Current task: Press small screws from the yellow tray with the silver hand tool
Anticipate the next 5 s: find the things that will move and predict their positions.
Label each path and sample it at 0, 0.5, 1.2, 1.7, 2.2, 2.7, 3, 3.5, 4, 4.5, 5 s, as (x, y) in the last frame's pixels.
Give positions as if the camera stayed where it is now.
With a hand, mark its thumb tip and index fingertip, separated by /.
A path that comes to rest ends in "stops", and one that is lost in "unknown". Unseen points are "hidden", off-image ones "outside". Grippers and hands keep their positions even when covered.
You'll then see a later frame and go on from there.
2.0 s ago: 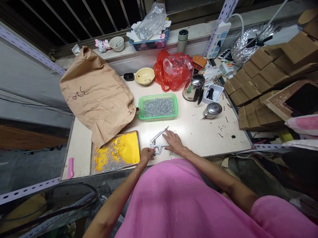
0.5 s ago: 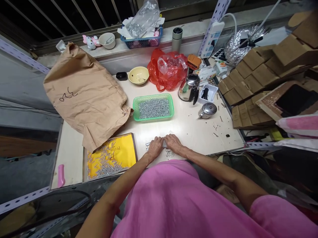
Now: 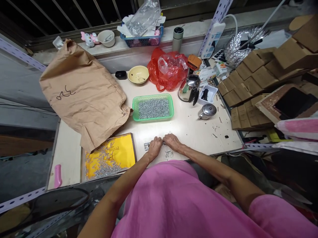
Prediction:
silver hand press pliers: (159, 144) (153, 147) (152, 148) (145, 156) (148, 149) (151, 146) (152, 145) (152, 146) (156, 144) (157, 142) (152, 145)
left hand: (161, 144)/(162, 144) (164, 155)/(166, 153) (119, 167)/(123, 169) (109, 158)/(111, 159) (147, 152)/(146, 154) (151, 152)/(149, 156) (152, 153)/(150, 156) (152, 153)/(150, 156) (158, 147)/(157, 140) (158, 144)/(159, 145) (158, 152)/(162, 147)
right hand: (164, 143)/(165, 141) (165, 136)/(164, 137) (146, 159)/(147, 160) (147, 132)/(144, 129) (163, 149)/(162, 149) (165, 145)/(162, 145) (164, 146)/(162, 145) (161, 146)/(155, 134) (161, 145)/(159, 139) (162, 142)/(161, 143) (163, 143)/(161, 139)

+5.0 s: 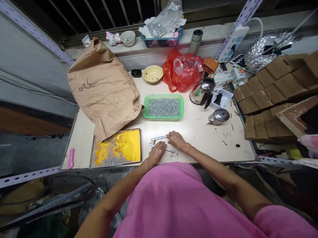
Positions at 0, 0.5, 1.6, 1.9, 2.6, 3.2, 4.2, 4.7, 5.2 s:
silver hand press pliers: (159, 141) (153, 147) (143, 155) (151, 151) (155, 144) (157, 143) (158, 142) (161, 141) (165, 140)
left hand: (164, 150)/(168, 146) (168, 164)/(171, 152) (115, 152)/(118, 151) (115, 150)/(117, 150) (148, 148)/(147, 149) (156, 149)/(154, 150) (157, 149)/(155, 151) (161, 147)/(160, 142) (166, 145)/(165, 140)
right hand: (169, 142)/(168, 138) (159, 141)/(157, 142) (160, 143)/(159, 144) (165, 150)/(164, 152) (168, 145)/(168, 146) (170, 143)/(169, 144) (167, 145)/(161, 130) (166, 144)/(165, 138) (168, 144)/(168, 139)

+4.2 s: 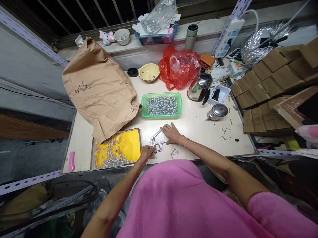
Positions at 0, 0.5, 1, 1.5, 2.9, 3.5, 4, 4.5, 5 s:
silver hand press pliers: (158, 141) (161, 140) (164, 139) (163, 137) (156, 145) (156, 148) (153, 150) (157, 147) (158, 145)
left hand: (157, 148)/(155, 150) (161, 146)/(160, 141) (166, 143)/(165, 138) (165, 141)/(164, 136) (118, 156)/(120, 153) (115, 152)/(117, 153) (132, 150)/(133, 151) (154, 152)/(152, 155) (156, 152)/(154, 154)
right hand: (167, 144)/(160, 129) (166, 143)/(165, 136) (168, 142)/(168, 137) (167, 141)/(167, 136) (153, 154)/(154, 155) (153, 157)/(154, 159) (152, 141)/(152, 143) (164, 145)/(162, 142) (169, 146)/(167, 147)

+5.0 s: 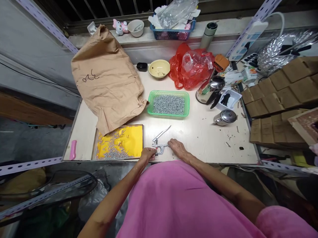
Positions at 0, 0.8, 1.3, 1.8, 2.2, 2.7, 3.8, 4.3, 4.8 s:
left hand: (158, 150)/(156, 152) (158, 151)/(156, 152) (159, 151)/(156, 152) (156, 150)/(155, 153) (164, 145)/(165, 140) (163, 146)/(165, 142) (163, 148)/(164, 142) (163, 145)/(163, 143) (148, 142)/(148, 142)
right hand: (171, 146)/(169, 146) (172, 145)/(169, 146) (168, 147)/(163, 130) (168, 146)/(166, 137) (168, 145)/(167, 141) (164, 139)/(159, 134) (170, 149)/(166, 138) (168, 143)/(168, 143) (168, 143)/(167, 138)

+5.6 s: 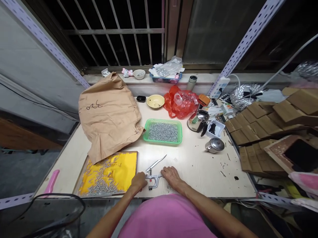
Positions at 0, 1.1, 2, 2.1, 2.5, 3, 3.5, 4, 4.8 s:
silver hand press pliers: (155, 175) (155, 177) (158, 165) (159, 165) (159, 164) (159, 165) (159, 165) (159, 166) (159, 170)
left hand: (144, 184)/(145, 184) (113, 166)/(114, 167) (155, 172)/(154, 175) (155, 172)/(153, 175) (155, 172)/(153, 174) (155, 172)/(154, 174) (155, 174)/(154, 175) (157, 176)/(155, 176) (156, 176)/(155, 177)
right hand: (168, 176)/(163, 176) (165, 178)/(166, 179) (169, 168)/(167, 168) (169, 168)/(167, 168) (169, 168)/(167, 168) (170, 168)/(167, 168) (168, 169)/(167, 167) (166, 156)/(162, 156) (166, 174)/(165, 164)

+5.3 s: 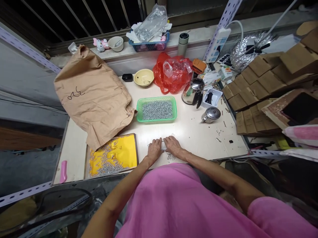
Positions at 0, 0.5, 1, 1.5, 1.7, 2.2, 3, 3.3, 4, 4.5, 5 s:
silver hand press pliers: (162, 145) (162, 146) (158, 144) (154, 147) (152, 149) (150, 151) (152, 151) (152, 151) (152, 150) (154, 148) (153, 146)
left hand: (163, 151)/(163, 140) (164, 149)/(163, 148) (162, 150)/(164, 142) (168, 164)/(171, 152) (169, 169)/(171, 157) (112, 161)/(114, 160) (123, 157)/(123, 158) (121, 164)/(120, 165) (129, 156)/(130, 157) (148, 152)/(148, 154) (151, 153)/(150, 154)
right hand: (166, 150)/(164, 141) (168, 147)/(166, 148) (166, 144)/(166, 141) (162, 135)/(161, 135) (151, 151)/(150, 151) (142, 153)/(143, 155) (121, 156)/(120, 155) (118, 161)/(117, 164) (161, 156)/(158, 152) (163, 151)/(163, 152) (164, 146)/(162, 147)

